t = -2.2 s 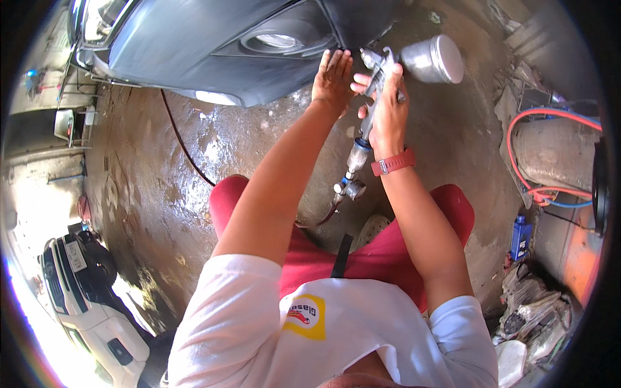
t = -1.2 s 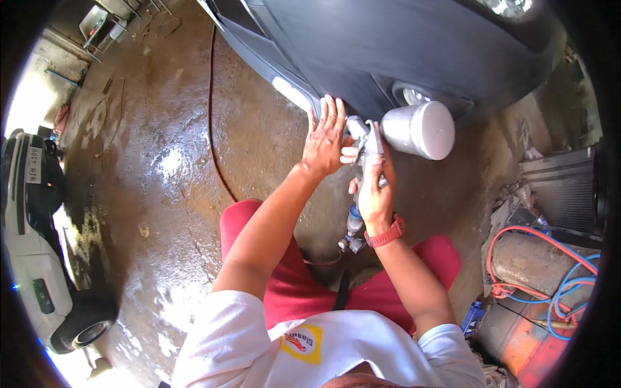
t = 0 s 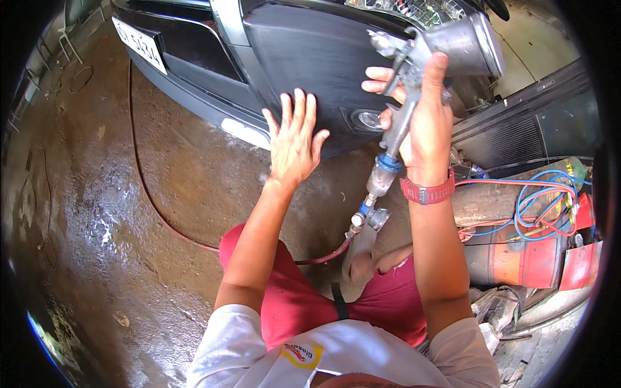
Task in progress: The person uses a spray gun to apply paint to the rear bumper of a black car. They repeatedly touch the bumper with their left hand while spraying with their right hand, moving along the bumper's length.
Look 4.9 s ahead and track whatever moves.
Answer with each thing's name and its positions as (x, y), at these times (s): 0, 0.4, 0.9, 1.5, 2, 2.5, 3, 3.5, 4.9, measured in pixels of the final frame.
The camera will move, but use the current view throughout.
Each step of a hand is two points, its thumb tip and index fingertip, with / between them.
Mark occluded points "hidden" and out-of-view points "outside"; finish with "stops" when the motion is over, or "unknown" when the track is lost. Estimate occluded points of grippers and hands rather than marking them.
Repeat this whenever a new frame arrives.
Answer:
silver spray gun with paint cup: (415, 70) (350, 38) (403, 60) (445, 90) (487, 119) (445, 106) (325, 153) (298, 172) (306, 175)
left hand: (326, 130)/(308, 94) (296, 36)/(268, 5) (345, 41)/(306, 17) (369, 69)/(366, 31) (399, 94)/(400, 53) (368, 68)/(358, 26) (298, 165)/(294, 132) (296, 181)/(287, 147) (288, 180)/(284, 149)
right hand: (444, 57)/(392, 53) (370, 15)/(325, 33) (433, 52)/(382, 43) (476, 94)/(433, 70) (513, 121)/(479, 100) (479, 112)/(432, 81) (327, 161)/(323, 135) (298, 181)/(303, 162) (300, 181)/(306, 163)

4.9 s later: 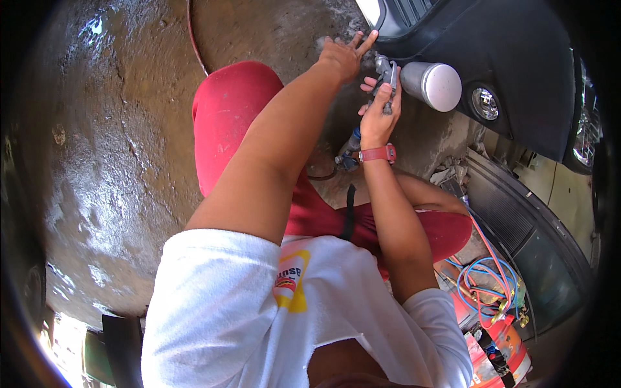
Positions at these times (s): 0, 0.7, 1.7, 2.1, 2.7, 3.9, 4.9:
silver spray gun with paint cup: (390, 80) (394, 100) (393, 99) (397, 102) (395, 103) (371, 8) (339, 15)
left hand: (349, 64)/(371, 35) (373, 45)/(377, 37) (373, 54)/(376, 37) (385, 68)/(387, 56) (385, 75)/(389, 69) (329, 3)/outside unknown
right hand: (386, 80)/(396, 69) (391, 101)/(399, 87) (391, 98)/(398, 85) (397, 104)/(399, 91) (396, 107)/(399, 94) (354, 15)/(380, 8) (323, 26)/(329, 13)

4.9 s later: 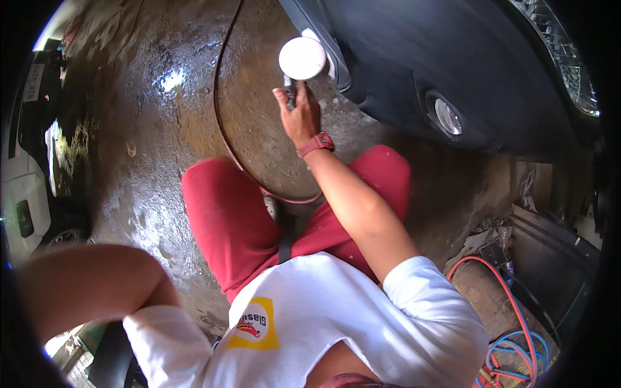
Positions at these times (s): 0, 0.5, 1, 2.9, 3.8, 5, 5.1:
silver spray gun with paint cup: (294, 78) (282, 83) (297, 77) (284, 8) outside (329, 90) (334, 104)
right hand: (273, 90)/(294, 78) (261, 93)/(278, 86) (284, 83)/(305, 71) (270, 12)/(295, 8) outside (334, 88)/(341, 84) (339, 102)/(346, 97)

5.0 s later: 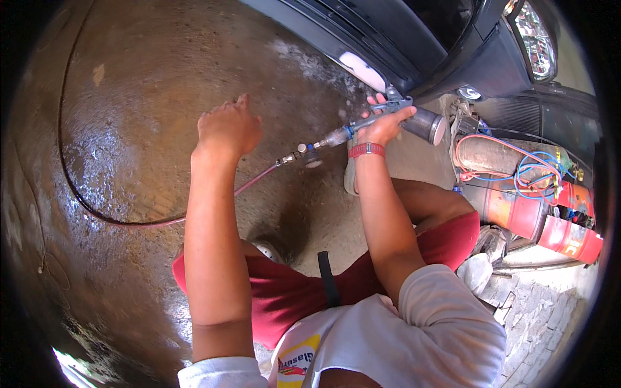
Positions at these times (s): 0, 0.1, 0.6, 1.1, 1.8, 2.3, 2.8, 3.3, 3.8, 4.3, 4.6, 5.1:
silver spray gun with paint cup: (396, 108) (399, 115) (363, 105) (329, 77) (323, 73) (301, 56) (339, 67) (289, 39) (235, 10) outside (205, 3) (214, 10)
left hand: (255, 119)/(242, 96) (257, 118)/(244, 95) (257, 119)/(243, 95) (260, 111)/(245, 88) (215, 114)/(208, 78) (223, 74)/(233, 32) (288, 73)/(316, 50) (253, 45)/(274, 14) (213, 23)/outside outside (198, 0)/outside outside
right hand: (414, 109)/(392, 96) (417, 116)/(395, 104) (382, 105)/(359, 94) (353, 75)/(328, 67) (339, 72)/(312, 64) (317, 56)/(294, 49) (361, 69)/(330, 60) (310, 39)/(285, 35) (251, 6)/(232, 8) outside outside/(202, 1) (228, 7)/(213, 8)

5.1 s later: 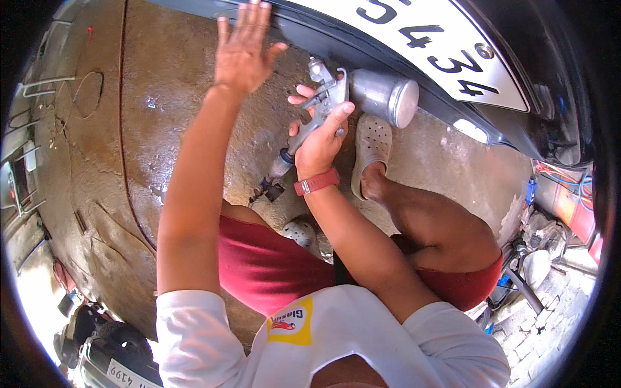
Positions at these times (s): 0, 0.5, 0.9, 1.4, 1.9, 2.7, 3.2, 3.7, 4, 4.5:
silver spray gun with paint cup: (332, 95) (385, 125) (357, 122) (416, 124) (437, 149) (425, 131) (402, 138) (427, 152) (409, 139) (327, 105)
left hand: (286, 42)/(258, 3) (362, 100)/(384, 64) (234, 37)/(203, 15) (303, 112)/(284, 81) (338, 114)/(327, 81) (308, 128)/(293, 94) (350, 84)/(337, 93) (376, 55)/(388, 91) (328, 41)/(359, 74) (236, 13)/(287, 37)
right hand: (355, 103)/(323, 82) (408, 139)/(390, 104) (379, 134)/(348, 108) (434, 135)/(408, 106) (456, 160)/(433, 132) (444, 140)/(414, 115) (415, 147)/(388, 126) (439, 162)/(413, 138) (424, 150)/(395, 122) (347, 113)/(322, 93)

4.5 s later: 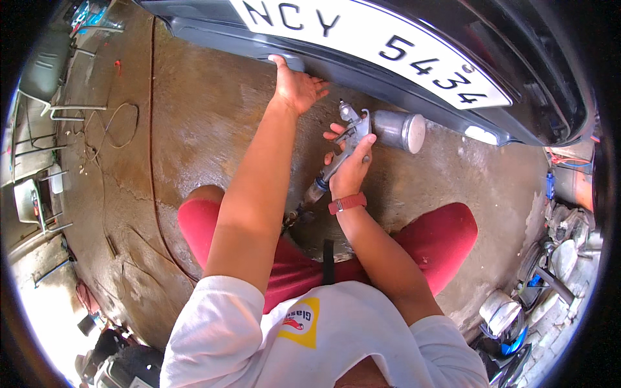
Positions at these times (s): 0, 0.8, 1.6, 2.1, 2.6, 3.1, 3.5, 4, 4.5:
silver spray gun with paint cup: (358, 129) (302, 108) (279, 126) (294, 133) (294, 128) (289, 121) (307, 122) (362, 132) (378, 114)
left hand: (270, 52)/(314, 71) (206, 46)/(220, 62) (223, 56)/(220, 71) unknown
right hand: (376, 134)/(352, 120) (317, 106)/(296, 100) (288, 123)/(272, 125) (305, 133)/(286, 134) (306, 131)/(292, 119) (307, 123)/(281, 117) (323, 126)/(301, 114) (382, 138)/(374, 115) (399, 118)/(380, 99)

